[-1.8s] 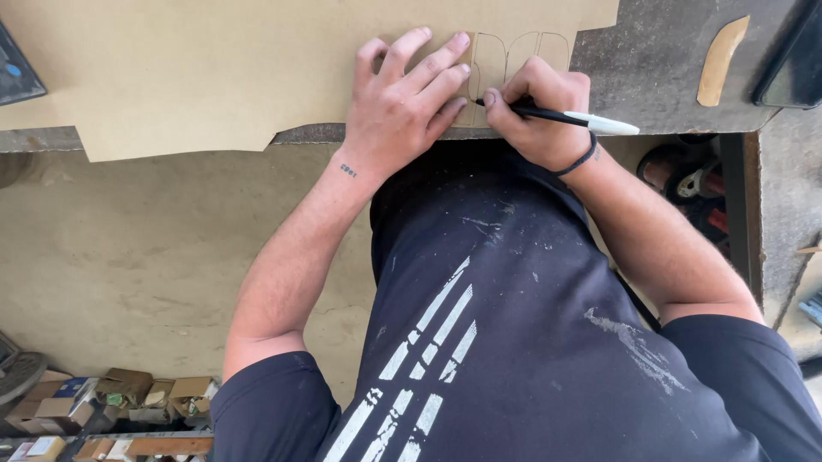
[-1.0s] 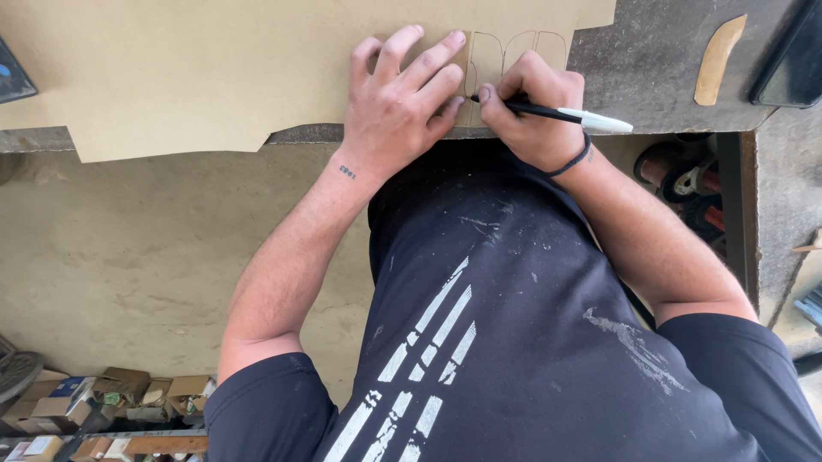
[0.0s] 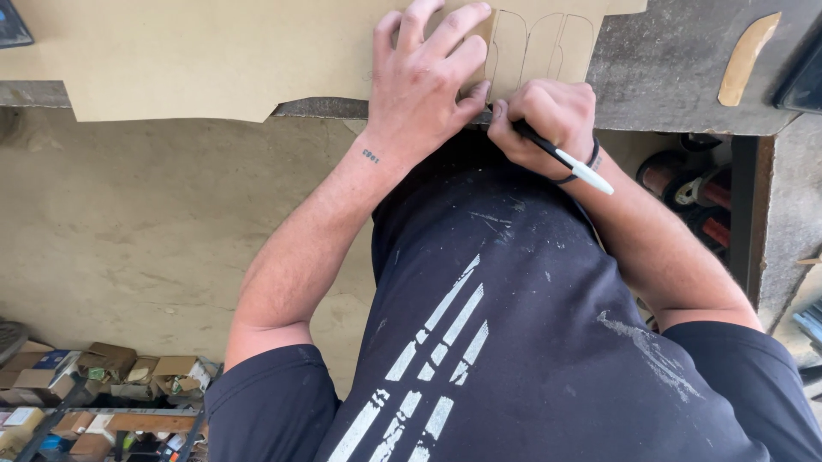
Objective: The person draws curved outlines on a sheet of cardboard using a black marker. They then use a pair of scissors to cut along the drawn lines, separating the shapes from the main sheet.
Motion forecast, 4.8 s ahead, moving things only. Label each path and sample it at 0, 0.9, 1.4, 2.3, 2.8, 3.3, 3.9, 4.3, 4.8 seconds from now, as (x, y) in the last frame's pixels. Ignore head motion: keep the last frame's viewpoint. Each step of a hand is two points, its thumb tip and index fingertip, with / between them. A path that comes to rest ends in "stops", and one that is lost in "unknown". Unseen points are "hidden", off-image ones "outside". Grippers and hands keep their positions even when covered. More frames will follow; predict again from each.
black pen with white cap: (552, 149) outside outside (572, 29) (563, 57) (563, 74) (552, 97) (551, 101) (550, 107)
small curved cardboard template: (480, 55) (486, 56) (488, 54) (482, 49) (469, 58) (466, 65) (478, 52) stops
left hand: (477, 79)/(466, 64) (474, 66)/(482, 60) (476, 69)/(481, 70) (475, 59)/(487, 59) (481, 87)/(487, 1) (486, 79)/(481, 33) (462, 83)/(469, 59) (460, 52)/(464, 58) (464, 58)/(467, 58)
right hand: (500, 99)/(523, 123) outside/(554, 11) outside/(564, 4) unknown

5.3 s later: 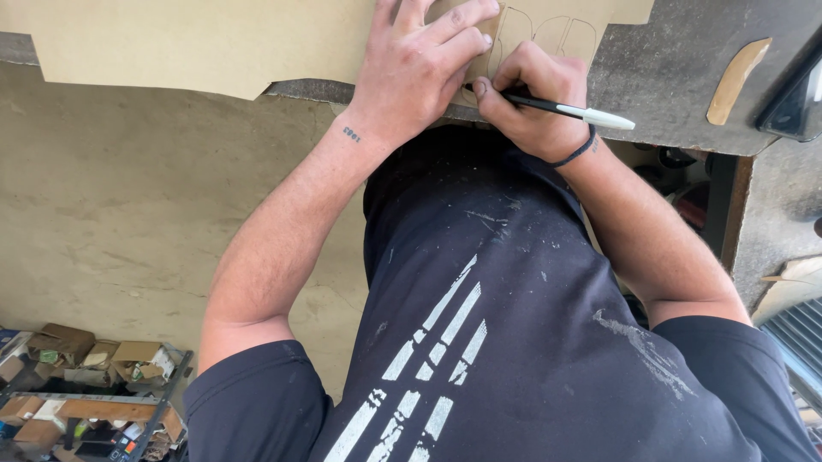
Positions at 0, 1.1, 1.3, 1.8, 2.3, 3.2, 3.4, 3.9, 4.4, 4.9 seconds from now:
black pen with white cap: (552, 107) (555, 102) (555, 102) (577, 108) (551, 107) (571, 113) (576, 110) (659, 67) (649, 54) (667, 23)
small curved cardboard template: (482, 54) (480, 55) (480, 54) (480, 55) (479, 56) (478, 56) (482, 57) (412, 13) (463, 46) (463, 46)
left hand: (467, 53)/(475, 50) (473, 57)/(474, 53) (475, 58)/(476, 52) (482, 58)/(479, 49) (480, 59)/(476, 55) (481, 60)/(478, 55) (481, 59)/(479, 55) (398, 50)/(386, 30) (449, 49)/(465, 34) (478, 83)/(463, 24)
right hand: (478, 81)/(504, 89) (480, 78)/(505, 88) (479, 79)/(505, 89) (498, 87)/(525, 99) (477, 81)/(504, 93) (494, 95)/(519, 108) (500, 93)/(525, 106) (640, 34)/(611, 18) (603, 7)/outside (565, 28)/(574, 23)

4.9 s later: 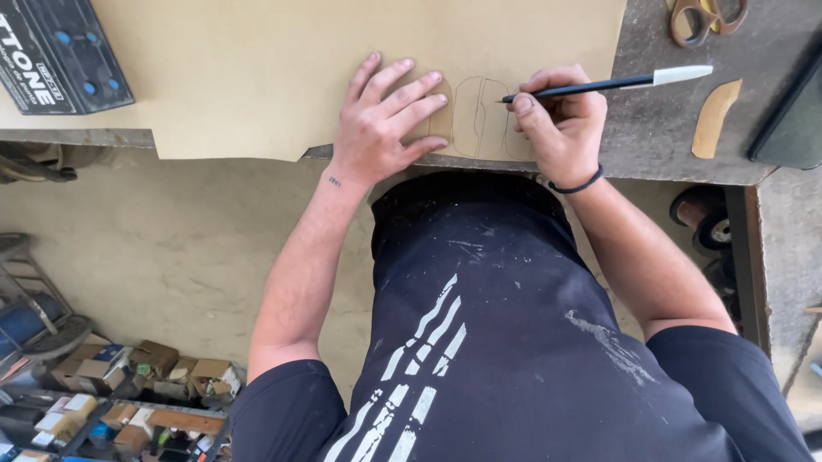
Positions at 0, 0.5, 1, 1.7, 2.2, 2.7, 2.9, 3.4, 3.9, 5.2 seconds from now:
black pen with white cap: (604, 86) (597, 94) (523, 90) (500, 91) (518, 109) (502, 169) (497, 181) (481, 184) (486, 177) (483, 158)
small curved cardboard template: (441, 114) (430, 111) (435, 110) (431, 111) (429, 111) stops
left hand: (453, 142)/(441, 97) (434, 131)/(434, 94) (437, 132)/(437, 98) (435, 128)/(434, 94) (433, 131)/(431, 91) (428, 129)/(426, 94) (428, 129)/(426, 94) (426, 131)/(425, 96) (429, 131)/(425, 97) (423, 121)/(417, 101)
right hand: (520, 95)/(529, 90) (512, 75)/(523, 78) (458, 63)/(479, 81) (436, 64)/(458, 81) (458, 74)/(480, 96) (452, 128)/(467, 145) (447, 138)/(462, 155) (425, 149)/(441, 164) (427, 148)/(444, 159) (431, 118)/(445, 135)

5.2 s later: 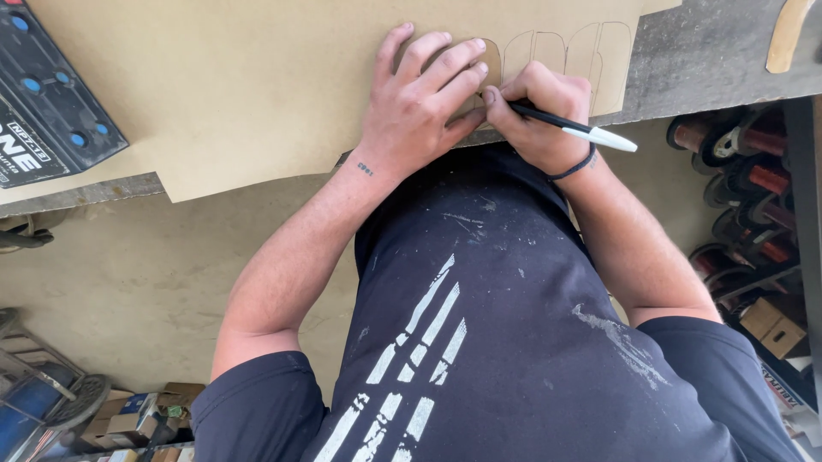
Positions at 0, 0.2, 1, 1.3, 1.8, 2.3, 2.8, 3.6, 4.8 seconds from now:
black pen with white cap: (559, 122) (554, 127) (551, 151) (560, 143) (586, 128) (578, 57) (583, 57) (570, 59) (568, 44)
left hand: (491, 94)/(479, 71) (485, 100)/(477, 74) (484, 89)/(476, 73) (484, 96)/(477, 72) (484, 98)/(476, 72) (488, 109)/(474, 46) (487, 108)/(477, 40) (485, 108)/(476, 40) (491, 107)/(478, 78)
right hand: (487, 88)/(509, 104) (486, 94)/(506, 111) (482, 122)/(508, 136) (487, 122)/(511, 133) (496, 115)/(518, 126) (490, 46)/(513, 62) (490, 46)/(515, 60) (484, 36)/(514, 54) (489, 21)/(518, 44)

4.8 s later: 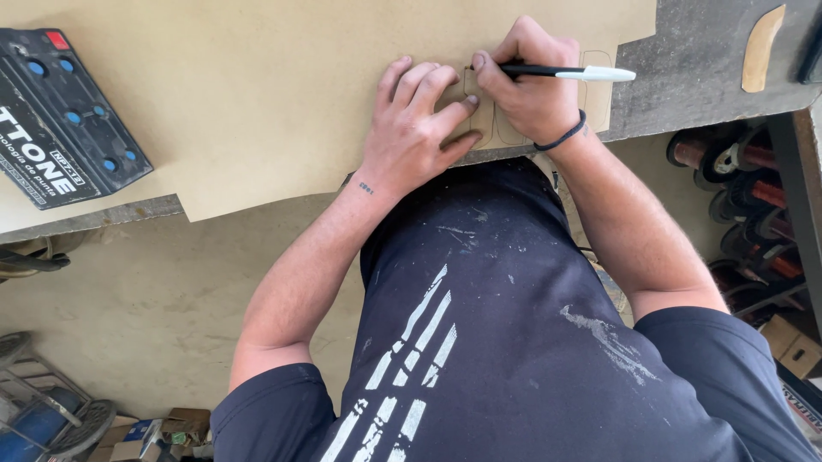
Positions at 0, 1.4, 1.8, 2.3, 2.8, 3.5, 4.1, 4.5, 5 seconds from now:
black pen with white cap: (551, 72) (601, 57) (606, 42) (584, 39) (554, 76) (548, 82) (545, 86) (540, 134) (544, 139)
small curved cardboard template: (482, 110) (460, 112) (456, 110) (453, 110) stops
left hand: (483, 129)/(470, 104) (466, 123)/(452, 108) (464, 122)/(446, 109) (466, 121)/(449, 102) (470, 127)/(448, 100) (469, 127)/(447, 107) stops
right hand: (479, 53)/(506, 72) (538, 35)/(522, 13) (520, 42)/(508, 41) (504, 43)/(506, 48) (477, 55)/(506, 65) (481, 58)/(506, 73) (478, 61)/(501, 74) (476, 115)/(496, 125) (482, 123)/(500, 131)

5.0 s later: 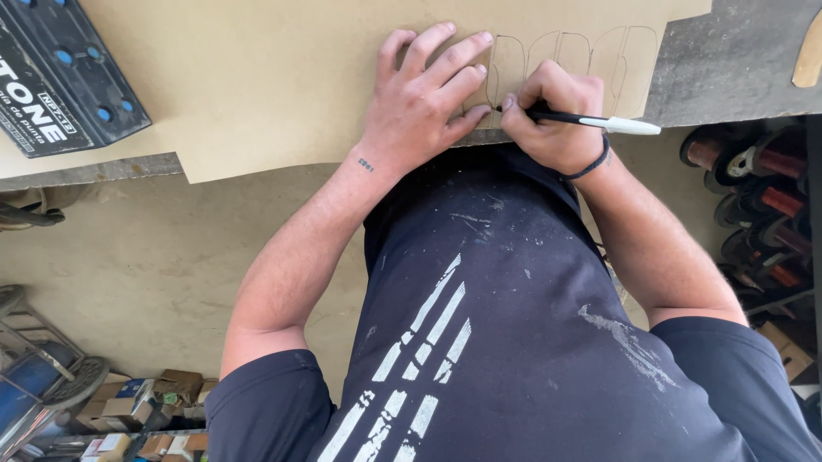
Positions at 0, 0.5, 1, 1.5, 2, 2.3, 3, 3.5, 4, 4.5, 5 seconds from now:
black pen with white cap: (578, 119) (571, 134) (581, 145) (525, 174) (545, 176) (557, 171) (583, 81) (557, 85) (554, 89) (565, 93) (587, 55)
left hand: (492, 99)/(476, 77) (483, 101)/(471, 82) (486, 103)/(476, 77) (478, 88)/(478, 73) (484, 108)/(480, 62) (494, 110)/(479, 71) (486, 105)/(485, 73) (490, 104)/(484, 64) (484, 102)/(484, 64) (491, 107)/(485, 65) (502, 110)/(491, 70)
right hand: (511, 96)/(531, 106) (503, 112)/(524, 124) (500, 120)/(520, 132) (472, 129)/(490, 141) (498, 131)/(518, 148) (506, 131)/(525, 146) (498, 89)/(521, 87) (490, 101)/(513, 97) (487, 101)/(511, 98) (492, 79)/(511, 79) (514, 48)/(535, 51)

